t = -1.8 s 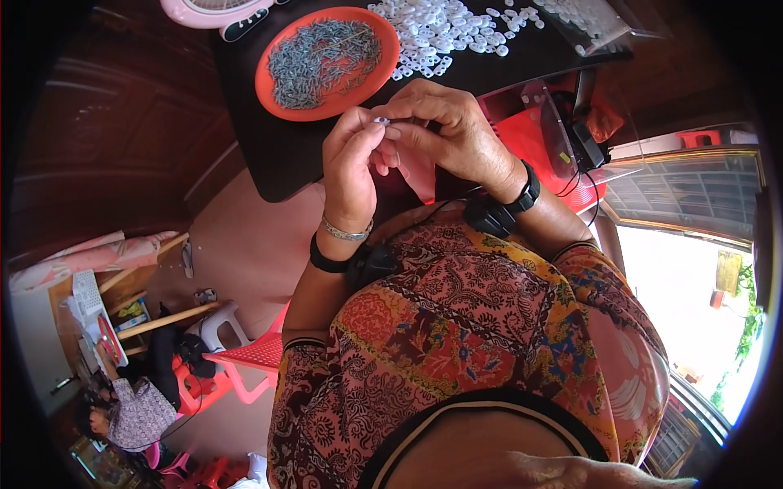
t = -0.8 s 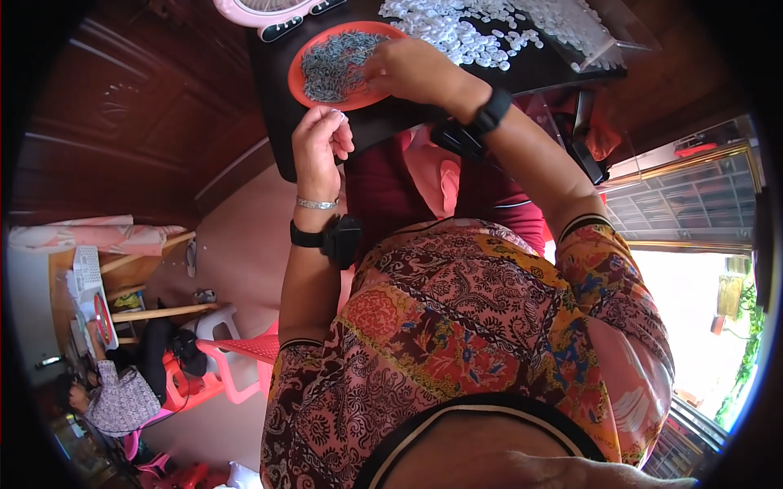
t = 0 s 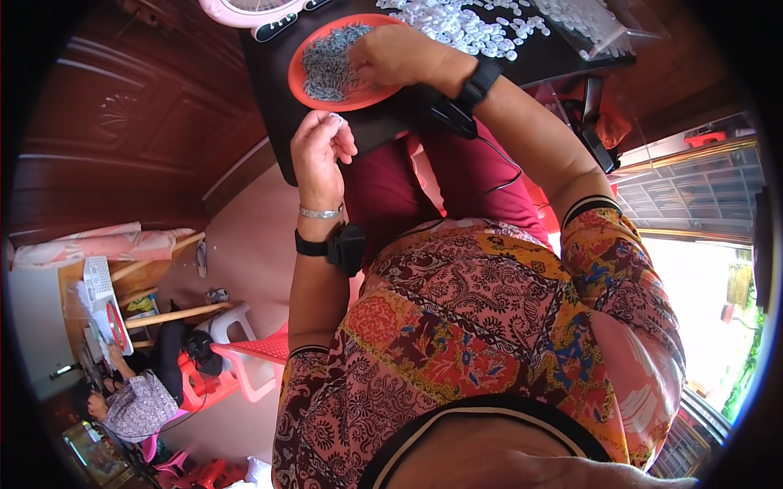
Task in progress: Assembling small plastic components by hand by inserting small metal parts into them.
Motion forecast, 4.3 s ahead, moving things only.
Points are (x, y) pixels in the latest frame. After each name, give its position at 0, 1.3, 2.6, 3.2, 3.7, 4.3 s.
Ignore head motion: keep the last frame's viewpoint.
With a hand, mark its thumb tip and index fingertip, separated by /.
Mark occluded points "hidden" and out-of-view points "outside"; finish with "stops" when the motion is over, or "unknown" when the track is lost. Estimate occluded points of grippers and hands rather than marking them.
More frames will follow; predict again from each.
white plastic clip: (339, 119) (354, 96) (367, 94) (363, 90) (386, 94) (403, 91)
small metal nail: hidden hidden (367, 88) (379, 88) (389, 88) (407, 86)
left hand: (331, 117)/(342, 123) (347, 97)/(360, 106) (367, 94)/(370, 107) (367, 91)/(368, 108) (380, 91)/(388, 100) (398, 87)/(405, 98)
right hand: (364, 71)/(366, 64) (368, 51)/(354, 49) (374, 85)/(374, 89) (373, 86)/(379, 86) (522, 57)/(520, 50) (502, 62)/(503, 56)

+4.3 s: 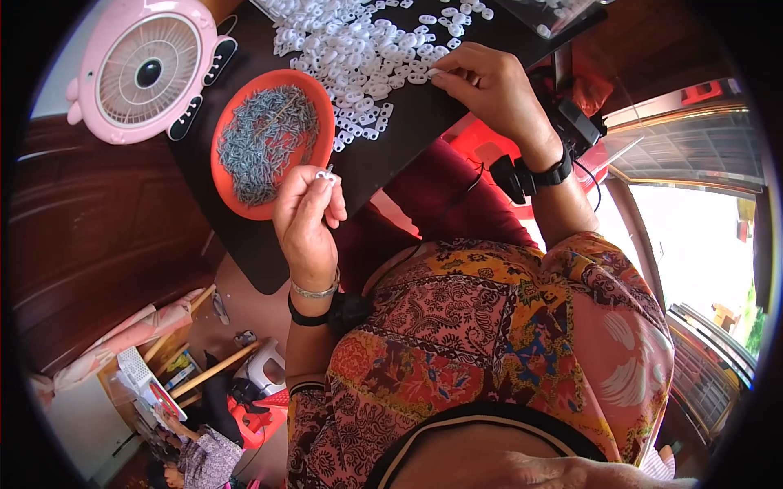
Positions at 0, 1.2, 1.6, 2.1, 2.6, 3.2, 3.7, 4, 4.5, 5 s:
white plastic clip: (327, 177) (341, 158) (342, 159) hidden hidden hidden hidden hidden hidden hidden
small metal nail: (329, 169) (343, 151) hidden hidden hidden hidden hidden hidden hidden hidden
white plastic two-hole cap: (436, 75) (345, 141) (343, 150) (346, 158) (347, 163) (342, 172) hidden hidden hidden hidden
left hand: (319, 176)/(332, 184) (340, 161)/(345, 177) (337, 160)/(348, 172) (335, 156)/(356, 162) (327, 163)/(351, 170) (323, 166)/(345, 164) (326, 166)/(346, 169) (325, 164)/(349, 169) (338, 161)/(361, 167) (339, 164)/(361, 171)
right hand: (440, 79)/(440, 68) (356, 139)/(351, 133) (355, 161)/(346, 146) (361, 176)/(342, 150) (349, 179)/(336, 158) (349, 185)/(333, 160) (353, 184)/(355, 167) (357, 178)/(354, 158) outside (385, 115)/(384, 107)

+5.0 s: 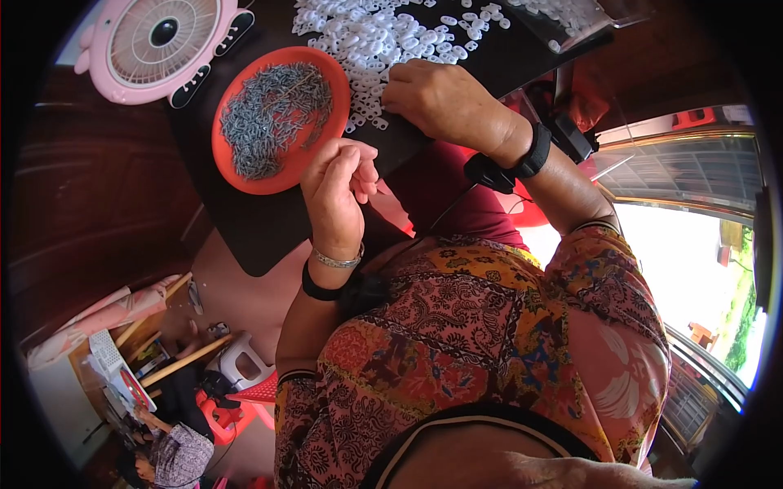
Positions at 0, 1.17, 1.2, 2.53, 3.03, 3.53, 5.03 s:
white plastic clip: hidden (312, 188) (312, 187) (319, 186) (318, 186) hidden (328, 174)
left hand: (349, 146)/(371, 156) (307, 190)/(322, 198) (307, 190)/(323, 198) (319, 190)/(328, 200) (318, 190)/(327, 200) unknown
right hand: (397, 106)/(397, 98) (305, 117)/(309, 113) (303, 117)/(308, 112) (307, 97)/(311, 89) (297, 125)/(293, 126) (298, 122)/(296, 114) (332, 161)/(334, 162)

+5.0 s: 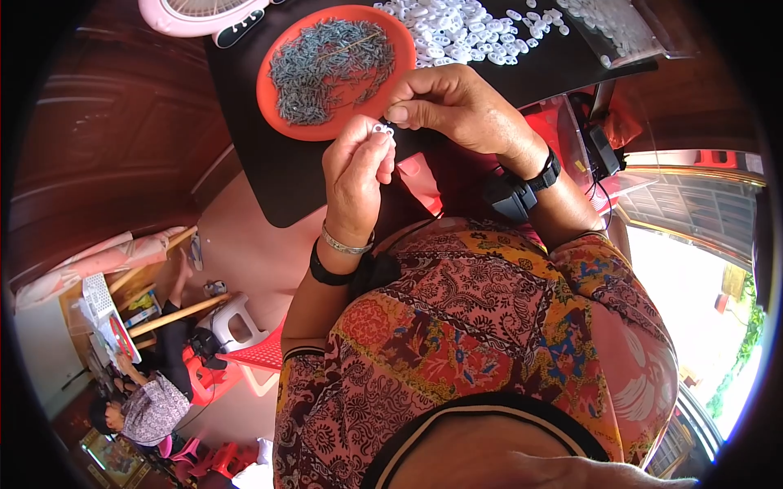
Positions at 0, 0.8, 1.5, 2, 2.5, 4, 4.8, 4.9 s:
white plastic clip: (383, 130) (401, 138) (393, 139) (392, 134) (365, 122) (371, 134) stops
small metal nail: (385, 121) (392, 127) (397, 132) (396, 127) (367, 114) (374, 127) hidden hidden
white plastic two-hole cap: hidden hidden hidden (427, 51) (380, 119) (380, 116) (373, 120) (374, 122)
left hand: (382, 131)/(384, 152) (400, 140)/(398, 159) (392, 140)/(393, 156) (389, 135)/(395, 150) (355, 124)/(375, 135) (369, 134)/(374, 150) (368, 127)/(375, 148) (364, 125)/(374, 147)
right hand: (392, 116)/(390, 119) (415, 129)/(419, 122) (431, 44)/(438, 38) (435, 39)/(424, 45) (388, 109)/(376, 114) (393, 117)/(381, 107) (383, 140)/(376, 120) (383, 141)/(378, 119)

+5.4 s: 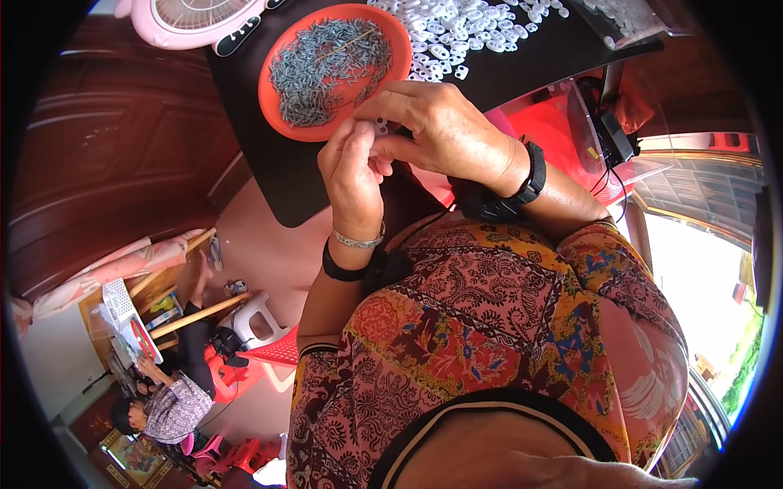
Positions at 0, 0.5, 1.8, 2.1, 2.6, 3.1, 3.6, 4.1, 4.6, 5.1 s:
white plastic clip: hidden hidden hidden (473, 58) (415, 103) (340, 174) (347, 162) (354, 150) (362, 134) (368, 137)
left hand: (359, 122)/(383, 124) (354, 124)/(378, 144) unknown
right hand: (375, 143)/(364, 116) (377, 144)/(368, 125) (463, 39)/(459, 33) (467, 67)/(464, 59) (386, 129)/(391, 124) (367, 159)/(359, 150) (370, 154)/(362, 144) (368, 168)/(355, 139) (376, 144)/(361, 120) (381, 141)/(386, 133)

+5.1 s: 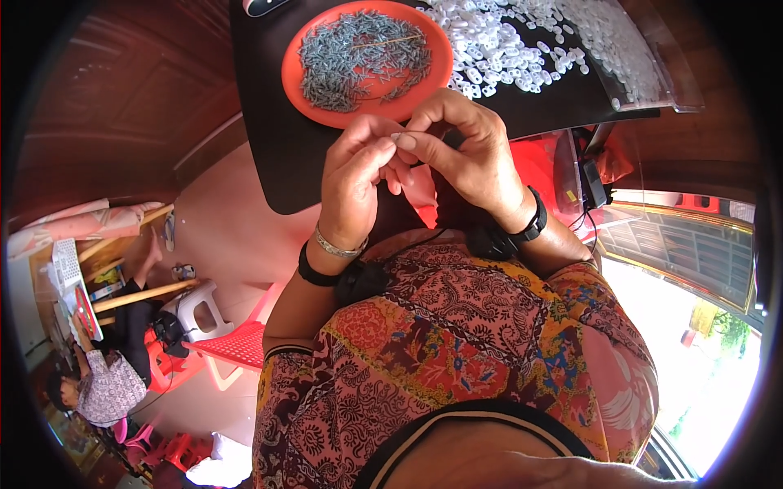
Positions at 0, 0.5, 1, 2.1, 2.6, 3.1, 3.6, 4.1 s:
white plastic clip: (395, 137) (386, 134) (374, 139) (372, 139) (372, 137) (370, 134) (378, 134) (378, 134)
small metal nail: hidden hidden hidden hidden hidden (388, 68) (381, 127) (378, 129)
left hand: (378, 136)/(399, 132) (384, 136)/(395, 148) (374, 142)/(378, 159) (372, 142)/(379, 155) (371, 141)/(380, 152) (372, 136)/(377, 150) (380, 136)/(383, 152) (381, 137)/(382, 153)
right hand: (408, 143)/(416, 137) (405, 138)/(408, 135) (381, 75)/(378, 71) (380, 78)/(376, 75) (370, 76)/(370, 69) (400, 67)/(386, 60) (385, 120)/(387, 128) (382, 126)/(387, 130)

